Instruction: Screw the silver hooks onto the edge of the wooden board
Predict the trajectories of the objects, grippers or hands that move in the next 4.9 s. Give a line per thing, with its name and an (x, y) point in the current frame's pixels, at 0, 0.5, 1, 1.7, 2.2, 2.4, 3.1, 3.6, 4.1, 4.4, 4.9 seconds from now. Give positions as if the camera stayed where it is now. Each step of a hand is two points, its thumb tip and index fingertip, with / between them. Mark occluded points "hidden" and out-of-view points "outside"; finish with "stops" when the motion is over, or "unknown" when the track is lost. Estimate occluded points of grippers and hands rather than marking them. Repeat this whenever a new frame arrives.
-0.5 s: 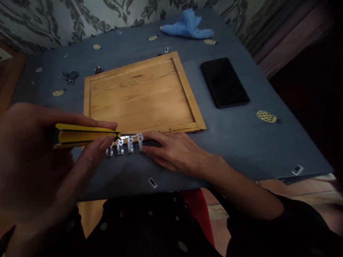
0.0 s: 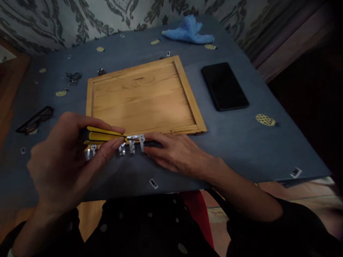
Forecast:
yellow-handled screwdriver: hidden hidden (107, 132) (115, 135) (120, 137) (120, 138) (117, 133) (119, 128) (126, 131) (121, 124) (95, 113)

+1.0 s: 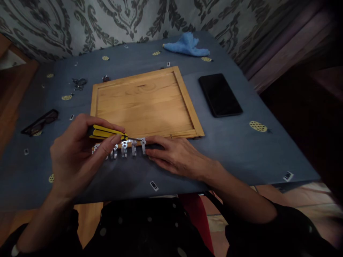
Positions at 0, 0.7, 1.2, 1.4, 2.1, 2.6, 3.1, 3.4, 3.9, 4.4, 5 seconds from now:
yellow-handled screwdriver: (114, 134) (120, 137) (125, 139) (125, 140) (123, 135) (124, 131) (132, 134) (127, 127) (104, 117) (110, 103) (112, 106)
left hand: (118, 135)/(115, 128) (125, 140)/(123, 133) (134, 141)/(126, 135) (132, 141)/(126, 135) (127, 135)/(126, 130) (125, 133)/(131, 126) (139, 137)/(143, 133) (136, 127)/(136, 119) (109, 113)/(104, 105) (110, 105)/(108, 105) (100, 99)/(98, 94)
right hand: (153, 157)/(144, 153) (153, 158)/(145, 154) (152, 157)/(145, 154) (152, 157)/(145, 153) (153, 158)/(145, 154) (153, 158)/(145, 154) (152, 158)/(145, 154) (152, 158)/(145, 154) (153, 157)/(145, 154) (154, 153)/(144, 153) (152, 137)/(144, 140)

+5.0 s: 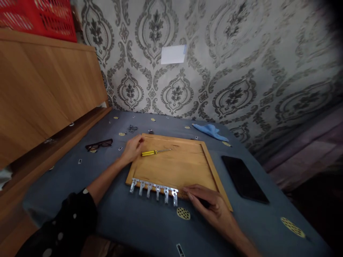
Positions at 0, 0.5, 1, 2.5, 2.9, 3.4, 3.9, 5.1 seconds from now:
left hand: (146, 143)/(145, 139) (131, 135)/(128, 131) (131, 138)/(129, 134) (126, 138)/(128, 137) (130, 139)/(128, 135) (133, 137)/(131, 133) (141, 137)/(140, 133) (177, 172)/(174, 169)
right hand: (188, 192)/(178, 192) (187, 169)/(182, 168) (198, 170)/(193, 170) (190, 178)/(183, 176) (190, 178)/(183, 177) (183, 170)/(176, 171) (173, 169)/(167, 169) (173, 180)/(167, 175)

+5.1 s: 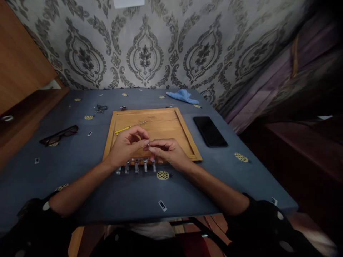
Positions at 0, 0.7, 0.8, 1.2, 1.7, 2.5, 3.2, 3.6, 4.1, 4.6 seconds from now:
left hand: (151, 141)/(148, 139) (154, 143)/(151, 144) (154, 144)/(151, 145) (154, 144)/(152, 145) (153, 145)/(152, 145) (152, 143)/(152, 144) (155, 145)/(149, 142) (158, 146)/(151, 144) (148, 143)/(148, 143) (146, 145)/(147, 147)
right hand: (148, 150)/(143, 147) (150, 148)/(148, 148) (151, 148)/(148, 148) (153, 149)/(149, 149) (152, 150)/(150, 148) (155, 147)/(154, 148) (155, 148)/(152, 149) (156, 149)/(155, 151) (165, 158)/(170, 160) (163, 160)/(167, 162)

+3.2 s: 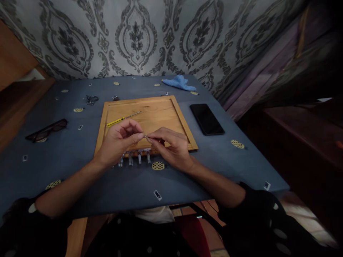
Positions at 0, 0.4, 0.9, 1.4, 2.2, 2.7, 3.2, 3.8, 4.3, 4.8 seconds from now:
left hand: (147, 135)/(141, 132) (150, 136)/(143, 134) (141, 134)/(141, 134) (139, 137)/(141, 138) (125, 121)/(126, 122) (87, 103)/(82, 100) (91, 100)/(87, 96) (89, 107)/(87, 103) (90, 102)/(87, 99) (91, 103)/(88, 99)
right hand: (148, 139)/(145, 140) (149, 139)/(148, 142) (159, 148)/(164, 151) (157, 151)/(162, 153) (155, 139)/(159, 142) (161, 130)/(155, 131) (159, 132)/(153, 135) stops

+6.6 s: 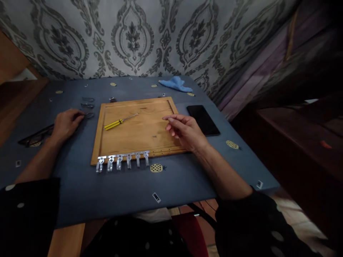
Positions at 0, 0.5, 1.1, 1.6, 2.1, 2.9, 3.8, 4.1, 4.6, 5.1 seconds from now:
silver hook: (89, 115) (82, 115) (125, 134) (147, 150) (156, 161) (155, 157) stops
left hand: (86, 117)/(83, 114) (85, 112)/(83, 112) (121, 128)/(125, 129) (147, 143)/(150, 138) (155, 150)/(157, 147) (158, 165)/(157, 146) (154, 164)/(158, 141) (152, 164)/(155, 140) (155, 164)/(156, 140) (155, 163)/(155, 140)
right hand: (165, 119)/(163, 121) (161, 123)/(160, 124) (151, 139)/(149, 136) (148, 152)/(148, 150) (153, 166)/(159, 167) (151, 160)/(157, 165) (164, 164)/(152, 159) (164, 164)/(152, 159) (163, 165)/(153, 159) (162, 165)/(154, 163)

